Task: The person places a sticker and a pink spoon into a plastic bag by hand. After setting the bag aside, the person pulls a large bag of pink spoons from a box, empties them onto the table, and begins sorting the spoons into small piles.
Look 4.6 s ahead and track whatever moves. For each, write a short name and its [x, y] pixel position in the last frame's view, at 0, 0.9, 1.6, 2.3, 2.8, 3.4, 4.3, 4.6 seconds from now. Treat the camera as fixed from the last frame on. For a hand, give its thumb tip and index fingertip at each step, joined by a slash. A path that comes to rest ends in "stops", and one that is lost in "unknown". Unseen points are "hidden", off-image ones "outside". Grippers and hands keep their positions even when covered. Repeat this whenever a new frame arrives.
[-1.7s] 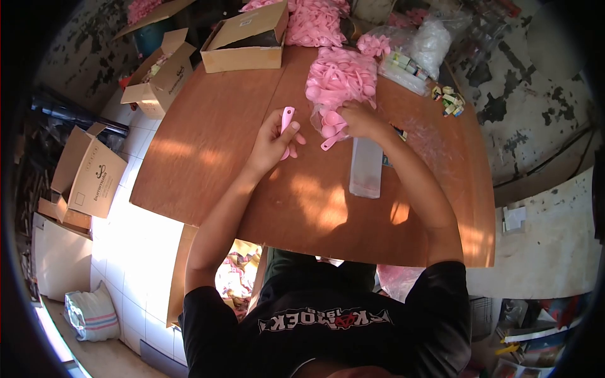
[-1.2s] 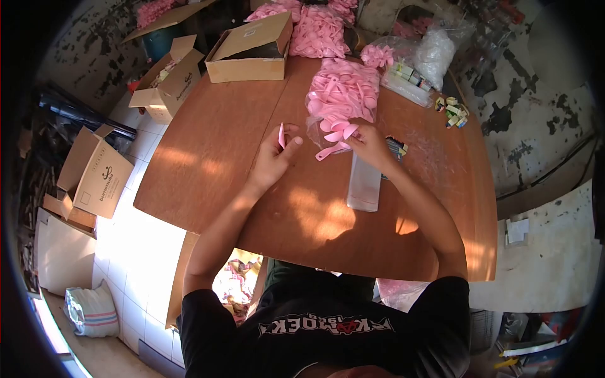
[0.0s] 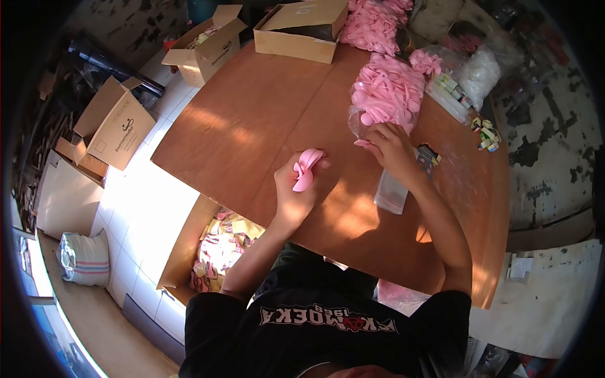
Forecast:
bunch of pink spoons: [305, 169] [314, 104] [310, 107] [299, 116] stops
bunch of pink spoons: hidden hidden hidden [368, 151] [355, 192] [350, 202] [327, 195] [323, 149]
nested pink spoons: hidden hidden hidden hidden hidden hidden [362, 172] [396, 166]
left hand: [323, 163]/[321, 154] [308, 116]/[304, 103] [318, 121]/[300, 94] [378, 175]/[368, 148] [379, 199]/[367, 171] [361, 214]/[366, 176] [342, 193]/[341, 169] [316, 159]/[317, 138]
right hand: [372, 147]/[368, 140] [382, 119]/[382, 102] [374, 122]/[375, 116] [360, 170]/[363, 151] [353, 208]/[360, 170] [358, 201]/[367, 177] [354, 184]/[362, 168] [392, 175]/[400, 158]

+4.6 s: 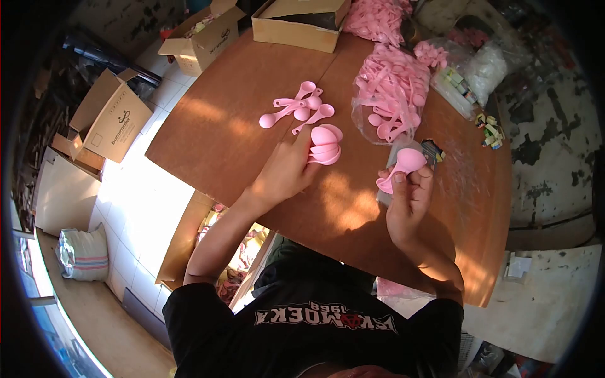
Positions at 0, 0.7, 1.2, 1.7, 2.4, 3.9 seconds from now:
bunch of pink spoons: [325, 145] [307, 92] [311, 97] [302, 99] stops
nested pink spoons: [403, 167] [410, 182] [405, 179] [338, 176] [296, 182] [297, 186]
left hand: [317, 157]/[319, 134] [310, 117]/[308, 91] [310, 132]/[316, 83] [353, 177]/[367, 172] [301, 175]/[312, 170] [306, 179]/[318, 182]
right hand: [399, 176]/[407, 159] [409, 191]/[413, 177] [404, 188]/[407, 176] [354, 203]/[359, 181] unknown

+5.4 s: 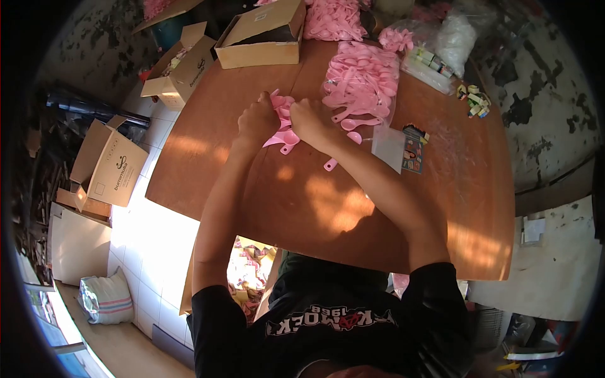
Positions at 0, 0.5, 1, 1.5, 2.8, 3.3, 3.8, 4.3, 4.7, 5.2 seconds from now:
pink plastic spoon: [341, 153] [341, 153] [356, 146] [337, 163] [261, 104] hidden hidden hidden hidden hidden
pink plastic spoon: hidden hidden hidden hidden hidden hidden hidden hidden [364, 156] [340, 172]
bunch of pink spoons: hidden hidden hidden hidden hidden hidden hidden hidden [375, 146] [384, 158]
left hand: [272, 109]/[264, 102] [270, 119]/[263, 104] [347, 155]/[345, 134] [326, 179]/[334, 160] [270, 116]/[262, 109] [270, 119]/[257, 112] [273, 117]/[262, 105] [331, 127]/[331, 111] [346, 139]/[342, 125] [331, 165]/[336, 159]
right hand: [299, 116]/[299, 115] [344, 128]/[340, 128] [364, 127]/[355, 112] [365, 123]/[358, 107] [342, 125]/[344, 117] [349, 99]/[363, 71] [352, 106]/[358, 82] [360, 119]/[361, 107] [368, 137]/[363, 123] [381, 143]/[374, 132]

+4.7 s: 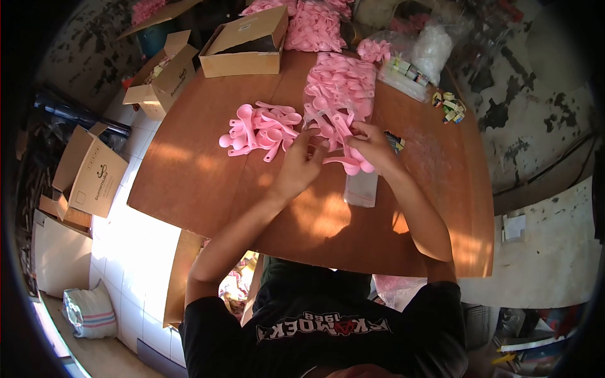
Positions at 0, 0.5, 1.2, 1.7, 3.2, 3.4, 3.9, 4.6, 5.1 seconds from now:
pink plastic spoon: [341, 162] [319, 176] [243, 109] [252, 104] hidden hidden hidden hidden hidden
bunch of pink spoons: [352, 151] [361, 162] [296, 133] [266, 109] hidden hidden hidden hidden hidden
bunch of pink spoons: hidden hidden hidden hidden [338, 122] [321, 138] [260, 160] [232, 118] hidden
bunch of pink spoons: hidden hidden hidden hidden hidden hidden [321, 125] [301, 139] [291, 128]
left hand: [325, 144]/[320, 131] [310, 168]/[314, 163] [249, 121]/[253, 123] [252, 111]/[245, 105] [287, 126]/[281, 101] [317, 137]/[314, 139] [254, 140]/[263, 143] [243, 112]/[235, 107] [257, 94]/[246, 81]
right hand: [345, 143]/[341, 130] [358, 147]/[351, 138] [289, 118]/[279, 113] [271, 96]/[273, 87] [338, 122]/[328, 122] [322, 144]/[310, 144] [326, 127]/[326, 117] [324, 152]/[316, 143] [303, 127]/[305, 124]

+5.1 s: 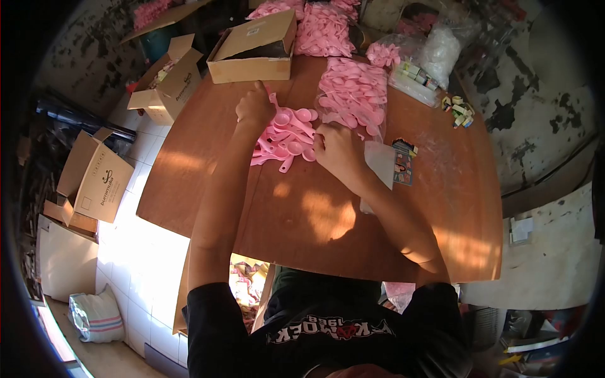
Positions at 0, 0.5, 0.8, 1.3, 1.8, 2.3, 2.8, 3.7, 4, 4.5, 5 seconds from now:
bunch of pink spoons: hidden hidden hidden [364, 155] [325, 183] [292, 165] [297, 159] [259, 82] [262, 92] hidden hidden
left hand: [270, 101]/[258, 89] [276, 108]/[256, 95] [275, 114]/[258, 103] [317, 150]/[309, 130] [308, 160]/[310, 154] [273, 141]/[273, 132] [287, 134]/[287, 123] [269, 103]/[265, 90] [270, 113]/[269, 100] [279, 117]/[272, 104] [339, 123]/[331, 104]
right hand: [320, 137]/[321, 135] [332, 121]/[341, 109] [340, 131]/[342, 126] [351, 145]/[350, 140] [312, 173]/[302, 165] [296, 127]/[294, 129] [298, 120]/[295, 116] [300, 151]/[296, 148] [338, 131]/[341, 126] [356, 132]/[354, 122] [346, 137]/[343, 120]

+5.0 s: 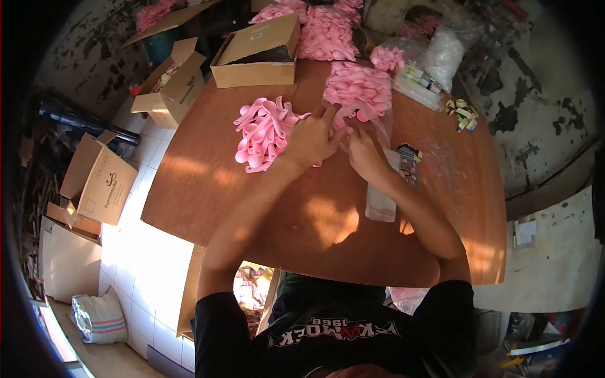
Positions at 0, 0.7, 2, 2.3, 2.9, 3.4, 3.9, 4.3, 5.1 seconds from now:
bunch of pink spoons: [344, 128] [350, 136] [351, 138] [287, 75] [281, 99] hidden hidden hidden hidden
bunch of pink spoons: hidden hidden hidden hidden hidden hidden hidden [339, 128] [375, 145]
left hand: [345, 130]/[337, 111] [342, 109]/[333, 91] [333, 109]/[332, 94] [332, 183]/[330, 160] [330, 235]/[324, 210] [326, 239]/[324, 204] [324, 238]/[322, 205] [328, 239]/[323, 205] [373, 142]/[386, 156]
right hand: [352, 143]/[349, 126] [349, 144]/[344, 129] [359, 146]/[362, 138] [297, 91]/[300, 76] [286, 95]/[287, 80] [340, 114]/[349, 93] [347, 105]/[345, 95] [348, 141]/[344, 131] [386, 178]/[378, 158]

